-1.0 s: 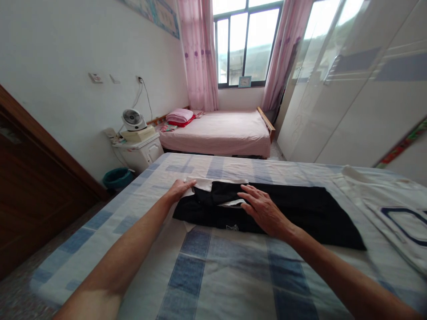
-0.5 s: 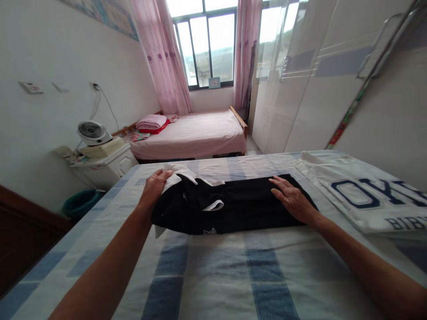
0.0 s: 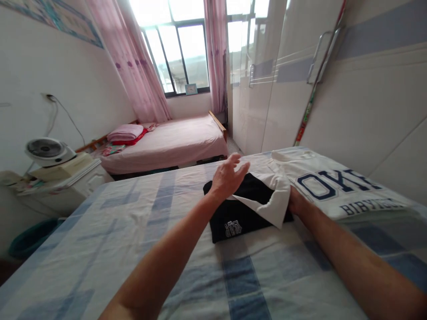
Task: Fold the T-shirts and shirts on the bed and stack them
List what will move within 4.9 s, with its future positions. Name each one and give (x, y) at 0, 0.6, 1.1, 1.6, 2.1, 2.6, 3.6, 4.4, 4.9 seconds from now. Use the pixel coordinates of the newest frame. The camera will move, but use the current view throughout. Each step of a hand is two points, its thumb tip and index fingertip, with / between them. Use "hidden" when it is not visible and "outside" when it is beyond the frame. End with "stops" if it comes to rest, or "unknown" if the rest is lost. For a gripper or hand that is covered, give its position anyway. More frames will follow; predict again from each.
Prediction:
black polo shirt with white collar: (248, 206) (247, 207) (247, 203) (243, 204) (235, 192) (184, 147) (207, 222) stops
left hand: (246, 164)/(243, 159) (209, 184)/(205, 183) (213, 186)/(210, 187) (215, 179)/(212, 182) (197, 158)/(193, 170) (152, 126)/(151, 139) (178, 190)/(177, 193) (179, 179)/(178, 181) (181, 187)/(180, 183)
right hand: (272, 177)/(262, 182) (280, 183)/(279, 174) (215, 236)/(215, 207) (218, 234)/(232, 199) (265, 181)/(260, 169) (218, 135)/(214, 129) (204, 185)/(200, 181) (198, 183)/(194, 176) (198, 175)/(200, 172)

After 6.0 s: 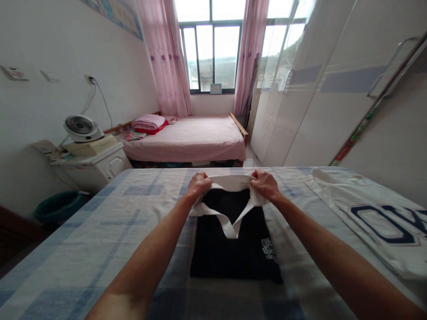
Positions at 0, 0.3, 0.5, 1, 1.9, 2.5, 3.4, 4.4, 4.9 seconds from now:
black polo shirt with white collar: (235, 233) (234, 232) (233, 234) (235, 234) (233, 230) (232, 228) (234, 225) (287, 187) (409, 193)
left hand: (211, 183)/(211, 183) (210, 183)/(204, 187) (206, 186)/(201, 187) (207, 183)/(207, 185) (202, 185)/(204, 185) (192, 198)/(194, 197) (219, 261)/(235, 245) (225, 237)/(230, 228) (225, 237)/(228, 233)
right hand: (249, 180)/(249, 180) (246, 182)/(242, 175) (222, 194)/(212, 188) (218, 198)/(209, 193) (248, 177)/(246, 178) (261, 197)/(258, 193) (283, 261)/(277, 251) (317, 174)/(322, 170) outside

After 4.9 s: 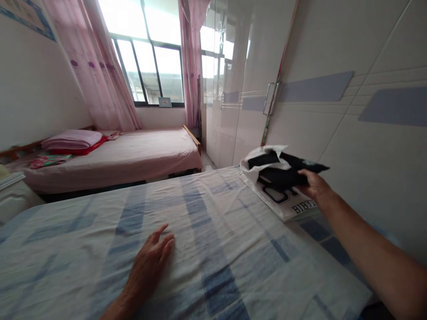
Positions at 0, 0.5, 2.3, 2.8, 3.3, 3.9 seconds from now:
black polo shirt with white collar: (280, 171) (282, 187) (281, 188) (250, 158) (116, 244) (99, 224)
white T-shirt with navy block letters: (288, 199) (288, 199) (284, 211) (254, 178) (163, 240) (146, 230)
light grey T-shirt with black script: hidden hidden hidden (290, 152) (173, 260) (153, 246)
left hand: (170, 241)/(175, 238) (171, 242)/(175, 239) (171, 245)/(175, 234) (171, 224)/(175, 209) (115, 248)/(117, 230) (112, 220)/(114, 227)
right hand: (301, 170)/(298, 171) (313, 189)/(329, 183) (314, 190)/(330, 195) (268, 143)/(260, 141) (170, 214)/(169, 213) (153, 215)/(150, 210)

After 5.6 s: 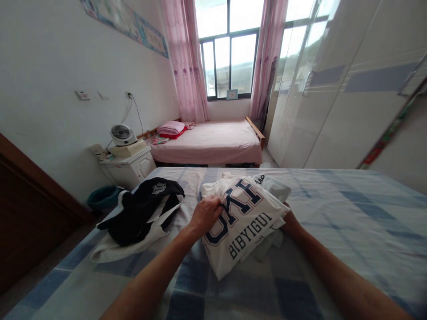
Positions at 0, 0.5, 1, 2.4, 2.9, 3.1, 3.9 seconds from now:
white T-shirt with navy block letters: (239, 220) (209, 188) (152, 158) (116, 246) stops
white T-shirt with blue bow print: hidden (243, 225) (243, 220) (182, 178) (159, 193) (153, 199) (153, 199)
left hand: (221, 207)/(221, 207) (181, 164)/(185, 161) (102, 128)/(106, 121) (137, 141)/(142, 138) (183, 197)/(184, 199) (227, 202)/(225, 193) (235, 201)/(232, 205)
right hand: (264, 209)/(261, 203) (266, 211)/(268, 212) (265, 211)/(268, 213) (265, 207)/(266, 211) (266, 207)/(268, 211) (265, 208)/(267, 211) (265, 205)/(264, 206)

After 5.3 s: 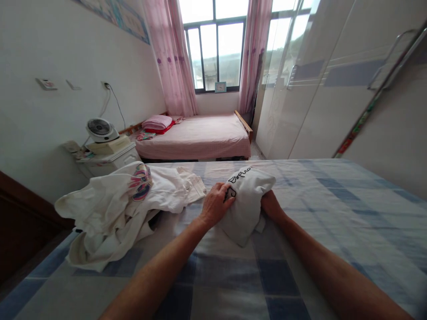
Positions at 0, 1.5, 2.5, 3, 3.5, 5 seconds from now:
light grey T-shirt with black script: (246, 203) (198, 185) (223, 212) (199, 181) (152, 173) (164, 195)
left hand: (233, 196)/(232, 186) (169, 153)/(172, 155) (212, 201)/(218, 204) (161, 123)/(164, 121) (103, 126)/(99, 115) outside/(269, 307)
right hand: (251, 193)/(251, 194) (226, 157)/(223, 157) (256, 186)/(255, 187) (261, 189)/(258, 190) (257, 192)/(255, 192) (281, 217)/(277, 205)

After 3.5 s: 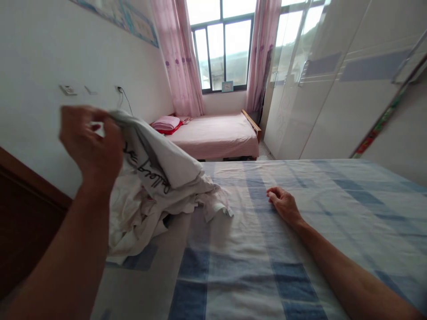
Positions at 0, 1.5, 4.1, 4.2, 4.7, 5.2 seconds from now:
light grey T-shirt with black script: (167, 173) (179, 194) hidden (277, 206) (275, 210) (300, 208)
left hand: (124, 129)/(120, 118) outside/(286, 311) unknown
right hand: (269, 193)/(266, 193) (295, 220)/(290, 207) unknown

